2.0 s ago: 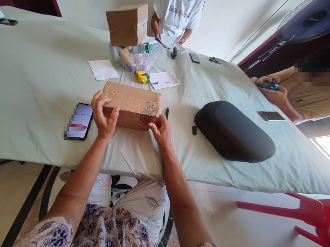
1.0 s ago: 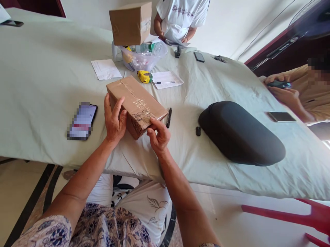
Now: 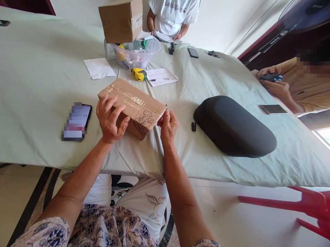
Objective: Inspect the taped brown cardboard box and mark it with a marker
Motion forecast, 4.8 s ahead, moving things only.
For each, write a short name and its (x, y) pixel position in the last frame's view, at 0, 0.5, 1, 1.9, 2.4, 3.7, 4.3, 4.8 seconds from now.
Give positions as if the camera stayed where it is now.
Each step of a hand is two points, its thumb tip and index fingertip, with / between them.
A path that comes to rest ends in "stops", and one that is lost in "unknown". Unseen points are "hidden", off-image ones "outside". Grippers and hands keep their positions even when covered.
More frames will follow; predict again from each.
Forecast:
taped brown cardboard box with black scribbles: (132, 108) (131, 107) (127, 106) (130, 103) stops
black marker pen: (164, 112) (164, 112) (164, 112) (164, 112) hidden (176, 123) (163, 131) (175, 120)
left hand: (129, 119)/(124, 108) (130, 118)/(124, 109) (128, 114)/(121, 106) (132, 113)/(127, 104) stops
right hand: (167, 110)/(160, 119) (159, 110)/(156, 112) (150, 121)/(149, 120) (149, 114)/(154, 104) (153, 114)/(157, 102) (168, 121)/(169, 114) (155, 129)/(150, 123) (170, 118)/(167, 112)

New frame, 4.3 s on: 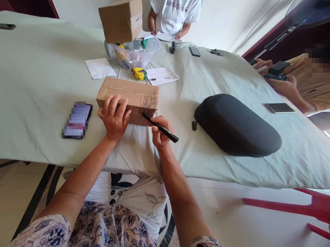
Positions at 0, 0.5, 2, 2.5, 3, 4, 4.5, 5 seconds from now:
black marker pen: (160, 128) (173, 117) (163, 117) stops
smartphone with lit timer screen: (77, 121) (77, 121) (77, 121) (85, 125) (93, 129) (148, 125) (147, 124) (76, 124)
left hand: (131, 111)/(125, 101) (130, 110)/(126, 101) (67, 122)/(66, 122) unknown
right hand: (153, 127)/(148, 121) (168, 116)/(165, 110) (153, 118)/(160, 110) (153, 117)/(160, 110) (176, 108)/(170, 108) (144, 155)/(139, 148) (145, 154)/(140, 148) (157, 128)/(150, 124)

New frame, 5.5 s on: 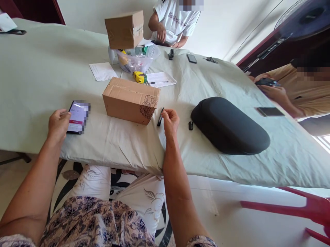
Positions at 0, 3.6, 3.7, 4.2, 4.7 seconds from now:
taped brown cardboard box with black scribbles: (131, 101) (138, 99) (138, 99) (131, 98) (129, 96)
left hand: (71, 114)/(69, 112) (120, 102)/(117, 94) (120, 102)/(117, 94) (123, 102)/(110, 93) (123, 101)/(116, 89)
right hand: (163, 111)/(162, 112) (168, 119)/(171, 104) (156, 105)/(173, 87) (146, 105)/(149, 97) (142, 111)/(144, 103)

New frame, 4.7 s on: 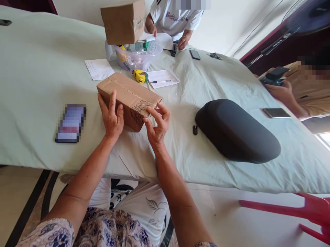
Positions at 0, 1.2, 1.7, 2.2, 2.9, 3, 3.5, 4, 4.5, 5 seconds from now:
taped brown cardboard box with black scribbles: (129, 100) (137, 101) (127, 96) (129, 93) (131, 96) (131, 96) (131, 98) (132, 92) (141, 96) (138, 99)
left hand: (123, 106)/(114, 91) (130, 116)/(130, 103) (116, 106)/(116, 98) (107, 103)/(111, 100) (115, 104)/(114, 102) (118, 104)/(113, 101) (117, 101)/(115, 103) (107, 99)/(113, 100) (118, 105)/(119, 104) (113, 104)/(125, 103)
right hand: (144, 118)/(146, 109) (153, 116)/(151, 110) (138, 118)/(141, 107) (143, 116)/(144, 111) (146, 115)/(144, 114) (146, 116)/(144, 114) (146, 114)/(148, 109) (146, 115)/(148, 106) (155, 115)/(153, 104) (149, 118)/(148, 107)

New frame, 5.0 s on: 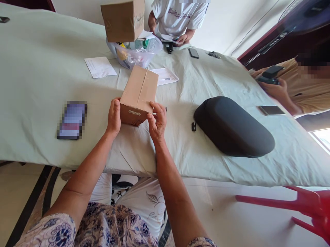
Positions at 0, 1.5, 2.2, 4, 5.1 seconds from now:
taped brown cardboard box with black scribbles: (139, 96) (136, 96) (133, 98) (144, 104) (144, 93)
left hand: (115, 101)/(125, 100) (108, 96)/(114, 100) (122, 101)/(108, 92) (119, 104)/(117, 87) (133, 107)/(115, 95)
right hand: (149, 114)/(149, 103) (144, 113)/(146, 105) (134, 120)/(135, 112) (174, 106)/(166, 107) (139, 114)/(168, 98)

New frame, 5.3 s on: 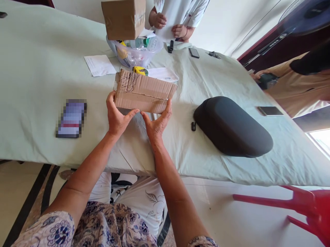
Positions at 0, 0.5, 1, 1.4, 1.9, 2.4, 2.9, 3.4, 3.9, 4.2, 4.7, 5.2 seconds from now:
taped brown cardboard box with black scribbles: (145, 92) (137, 89) (140, 95) (137, 91) (124, 86) (126, 87) (131, 85) (139, 83) (127, 81) (135, 82) (137, 84) (144, 79)
left hand: (139, 112)/(116, 92) (123, 102)/(107, 89) (128, 101)/(111, 98) (123, 101)/(109, 96) (117, 102)/(105, 89) (118, 113)/(121, 98) (137, 117)/(140, 105) (153, 112)/(159, 107) (133, 95)/(130, 82) (124, 90)/(115, 74) (121, 94)/(120, 90) (130, 110)/(116, 89)
right hand: (140, 112)/(168, 98) (158, 108)/(167, 98) (150, 108)/(162, 106) (156, 108)/(157, 106) (147, 110)/(153, 106) (152, 107)/(154, 106) (153, 108)/(154, 102) (145, 112)/(155, 99) (141, 112)/(143, 103) (140, 112)/(142, 106) (140, 113)/(147, 102) (139, 113)/(155, 98)

